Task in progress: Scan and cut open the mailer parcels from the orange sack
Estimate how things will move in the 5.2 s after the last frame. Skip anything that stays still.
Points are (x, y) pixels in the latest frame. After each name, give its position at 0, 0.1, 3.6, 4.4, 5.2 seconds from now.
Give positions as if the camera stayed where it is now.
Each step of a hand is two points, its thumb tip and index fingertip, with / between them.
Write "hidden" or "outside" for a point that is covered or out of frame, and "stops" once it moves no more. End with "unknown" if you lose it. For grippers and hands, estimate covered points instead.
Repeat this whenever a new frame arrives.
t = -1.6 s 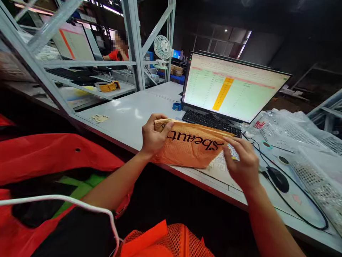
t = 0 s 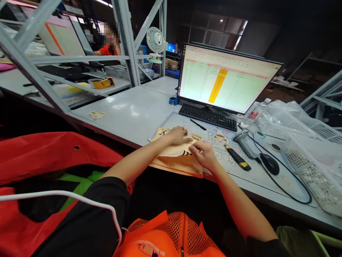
tan printed envelope: (176, 156) (178, 153) (187, 136) (189, 127) (176, 136)
left hand: (191, 140)/(187, 135) (194, 143)/(190, 137) (178, 125)/(173, 122) (181, 125)/(175, 122) (165, 131)/(161, 127)
right hand: (189, 145)/(191, 152) (198, 143)/(196, 145) (262, 153)/(264, 148) unknown

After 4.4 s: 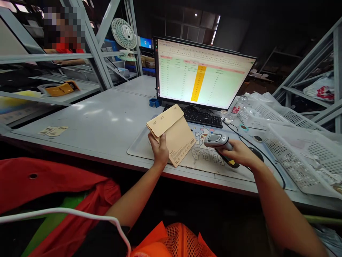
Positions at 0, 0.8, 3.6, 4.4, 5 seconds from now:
tan printed envelope: (173, 135) (160, 144) hidden hidden hidden
black mailer parcel: hidden hidden outside (62, 89) (172, 148)
left hand: (162, 134)/(156, 131) (147, 141)/(141, 137) (15, 239)/(0, 238) (66, 164)/(78, 149) (196, 174)/(194, 157)

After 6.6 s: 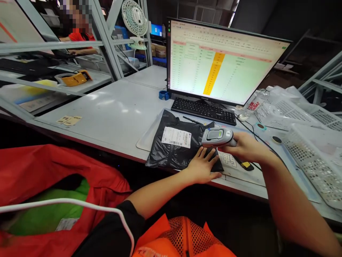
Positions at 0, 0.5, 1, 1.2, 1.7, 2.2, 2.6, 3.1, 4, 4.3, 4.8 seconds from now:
black mailer parcel: (182, 144) (181, 139) (181, 139) (184, 147) (184, 148) (179, 155) (191, 115) (193, 130) (175, 149) (177, 153) (177, 163)
gray barcode scanner: (220, 138) (243, 134) (244, 135) (248, 143) stops
black and yellow utility knife: (245, 163) (245, 163) (245, 163) (245, 163) (239, 158) (234, 153) (248, 146) (247, 140) (240, 158) stops
right hand: (220, 147)/(218, 144) (239, 140)/(245, 136) (240, 137)/(248, 133) (236, 124)/(238, 119) (217, 119)/(219, 118) (230, 145)/(231, 138) (251, 148)/(248, 140) (234, 136)/(226, 117) (216, 143)/(211, 134) (189, 140)/(182, 125) (190, 139)/(187, 137)

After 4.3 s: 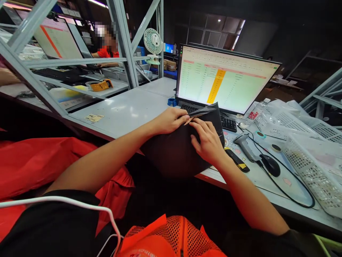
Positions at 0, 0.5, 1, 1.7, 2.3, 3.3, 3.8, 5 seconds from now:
black mailer parcel: (182, 146) (181, 156) (180, 161) (182, 177) (171, 173) (170, 177) (177, 198) (190, 175)
cream and white printed bag: hidden hidden (197, 132) (197, 153) (189, 159) (172, 169) (193, 180) (183, 129)
left hand: (191, 118)/(183, 124) (192, 126)/(184, 130) (188, 128)/(185, 132) (185, 151)/(181, 150) (169, 145)/(174, 145) (157, 141)/(161, 141) (185, 152)/(186, 157) (157, 125)/(158, 128)
right hand: (192, 135)/(187, 123) (193, 135)/(190, 134) (186, 150)/(187, 145) (186, 172)/(193, 171) (193, 187)/(191, 175) (188, 196)/(191, 192) (202, 162)/(198, 148) (216, 143)/(221, 151)

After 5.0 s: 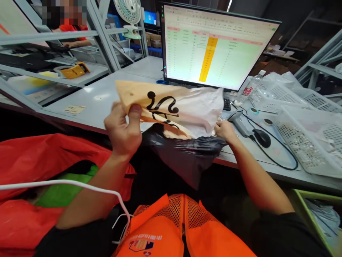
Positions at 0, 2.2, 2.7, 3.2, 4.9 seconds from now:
cream and white printed bag: (172, 109) hidden (175, 126) (173, 126) (174, 129)
gray barcode scanner: (240, 124) (240, 124) (240, 124) (240, 124) (236, 112)

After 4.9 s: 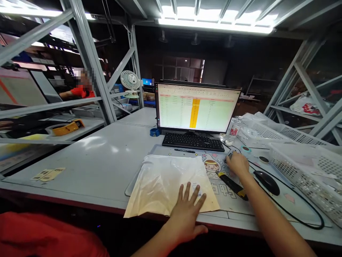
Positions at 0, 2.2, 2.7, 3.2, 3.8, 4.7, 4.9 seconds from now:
green mailer parcel: outside outside outside (156, 171) (179, 178) (181, 178) (183, 177)
gray barcode scanner: (233, 156) (239, 167) stops

